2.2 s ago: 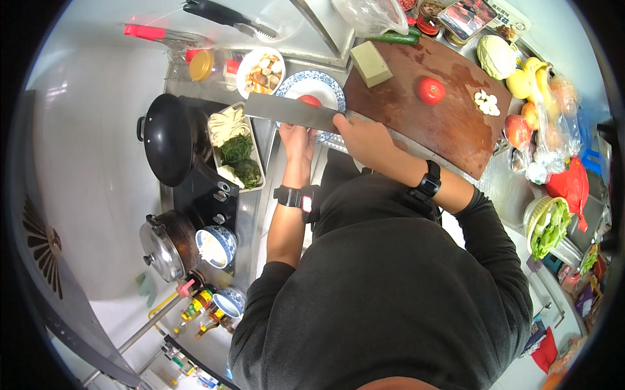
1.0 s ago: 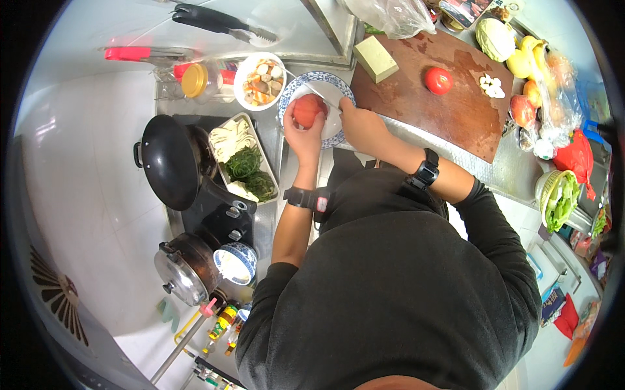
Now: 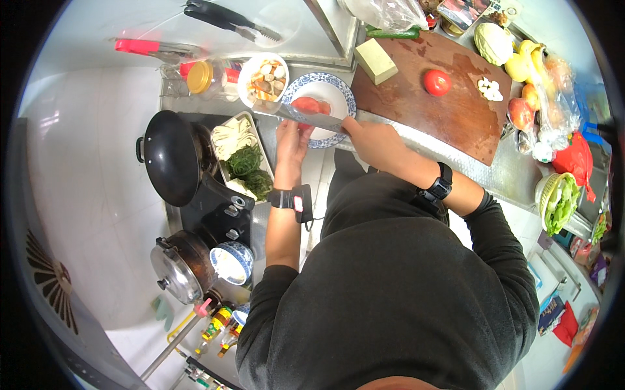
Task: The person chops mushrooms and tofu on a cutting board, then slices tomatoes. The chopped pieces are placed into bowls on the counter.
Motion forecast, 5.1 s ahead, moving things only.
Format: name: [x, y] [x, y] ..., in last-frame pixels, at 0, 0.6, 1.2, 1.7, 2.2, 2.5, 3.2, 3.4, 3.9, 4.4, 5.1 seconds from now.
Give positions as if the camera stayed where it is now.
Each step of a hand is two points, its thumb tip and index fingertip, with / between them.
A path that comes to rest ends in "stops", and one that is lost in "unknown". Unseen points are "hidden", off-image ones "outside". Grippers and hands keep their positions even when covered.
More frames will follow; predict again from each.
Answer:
steel kitchen knife: [303, 115] [301, 107] [311, 109] [301, 107] [312, 95] [316, 96] [306, 117] [300, 107] [319, 102] [301, 112] [293, 109]
red tomato: [304, 111] [290, 112] [302, 111] [306, 117] [299, 109] [309, 112] [299, 120] [300, 118] [310, 114] [298, 115] [298, 116]
left hand: [297, 108]/[304, 107] [313, 109]/[287, 109] [306, 104]/[302, 100] [294, 104]/[309, 103] [302, 111]/[297, 100] [320, 122]/[297, 107] [301, 114]/[302, 111] [313, 118]/[300, 111] [320, 120]/[298, 106] [299, 111]/[288, 108] [285, 110]/[295, 106]
right hand: [354, 136]/[349, 128] [347, 137]/[343, 126] [351, 155]/[353, 135] [350, 133]/[345, 121] [350, 126]/[352, 116] [350, 126]/[352, 116] [359, 144]/[355, 133] [351, 137]/[343, 123] [351, 134]/[345, 114] [354, 140]/[347, 125] [348, 142]/[342, 129]

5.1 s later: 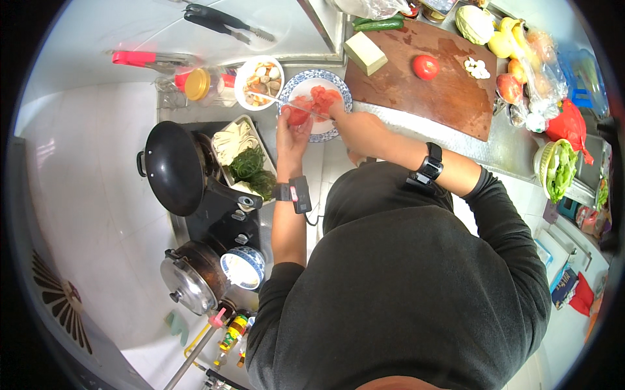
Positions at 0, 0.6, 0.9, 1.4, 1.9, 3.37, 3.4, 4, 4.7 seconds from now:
steel kitchen knife: [292, 105] [291, 115] [292, 118] [297, 105] [297, 109] [300, 111] [300, 113] [304, 90] [294, 100]
red tomato: [296, 114] [292, 118] [288, 119] [311, 119] [301, 114] [294, 116] [294, 117] [303, 114] [305, 113]
left hand: [283, 109]/[292, 105] [277, 110]/[292, 107] [272, 105]/[294, 102] [291, 109]/[305, 108] [283, 109]/[301, 107] [294, 111]/[293, 111] [294, 112]/[292, 112] [318, 117]/[291, 109] [318, 120]/[294, 110]
right hand: [348, 132]/[340, 121] [345, 134]/[336, 122] [346, 137]/[334, 122] [345, 123]/[338, 111] [353, 127]/[345, 118] [356, 130]/[347, 120] [357, 131]/[347, 121] [346, 118]/[342, 107] [341, 131]/[338, 117]

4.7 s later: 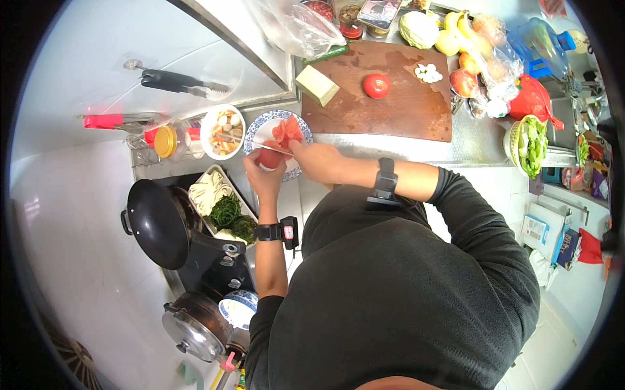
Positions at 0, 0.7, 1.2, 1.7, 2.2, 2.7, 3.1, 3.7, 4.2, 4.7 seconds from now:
steel kitchen knife: [257, 144] [264, 135] [258, 148] [258, 150] [247, 146] [252, 148] [251, 146] [271, 140] [262, 137] [259, 139]
red tomato: [270, 154] [260, 155] [262, 158] [258, 159] [261, 158] [255, 156] [264, 157] [274, 152] stops
left hand: [284, 159]/[260, 153] [266, 154]/[252, 151] [259, 150]/[264, 146] [264, 151]/[255, 154] [273, 152]/[258, 153] [268, 148]/[251, 155] [277, 148]/[260, 152] [282, 149]/[260, 150] [274, 152]/[258, 148] [280, 154]/[259, 148]
right hand: [306, 166]/[301, 153] [307, 158]/[302, 147] [307, 161]/[303, 151] [308, 168]/[301, 156] [301, 165]/[290, 153] [304, 168]/[294, 156] [300, 164]/[293, 152] [297, 158]/[296, 147] [305, 150]/[303, 138] [305, 157]/[303, 147]

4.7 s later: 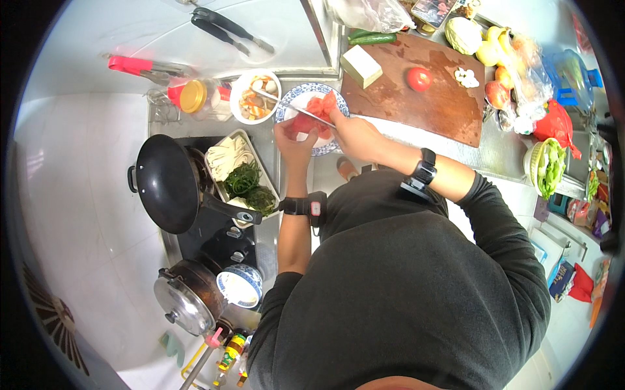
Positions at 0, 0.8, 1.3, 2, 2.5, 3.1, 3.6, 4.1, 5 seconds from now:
red tomato: [301, 125] [287, 122] [290, 122] [288, 123] [298, 126] [299, 124] [290, 129] [297, 132] [286, 127]
left hand: [312, 128]/[291, 119] [297, 121]/[284, 116] [306, 123]/[278, 115] [302, 122]/[279, 118] [316, 129]/[290, 119] [304, 129]/[300, 117] [305, 130]/[292, 124] [308, 133]/[302, 125] [297, 126]/[293, 121]
right hand: [340, 135]/[339, 124] [344, 135]/[342, 125] [336, 135]/[336, 121] [348, 136]/[345, 128] [333, 130]/[335, 117] [339, 130]/[341, 120] [344, 139]/[343, 129] [329, 129]/[328, 119] [342, 139]/[337, 124]

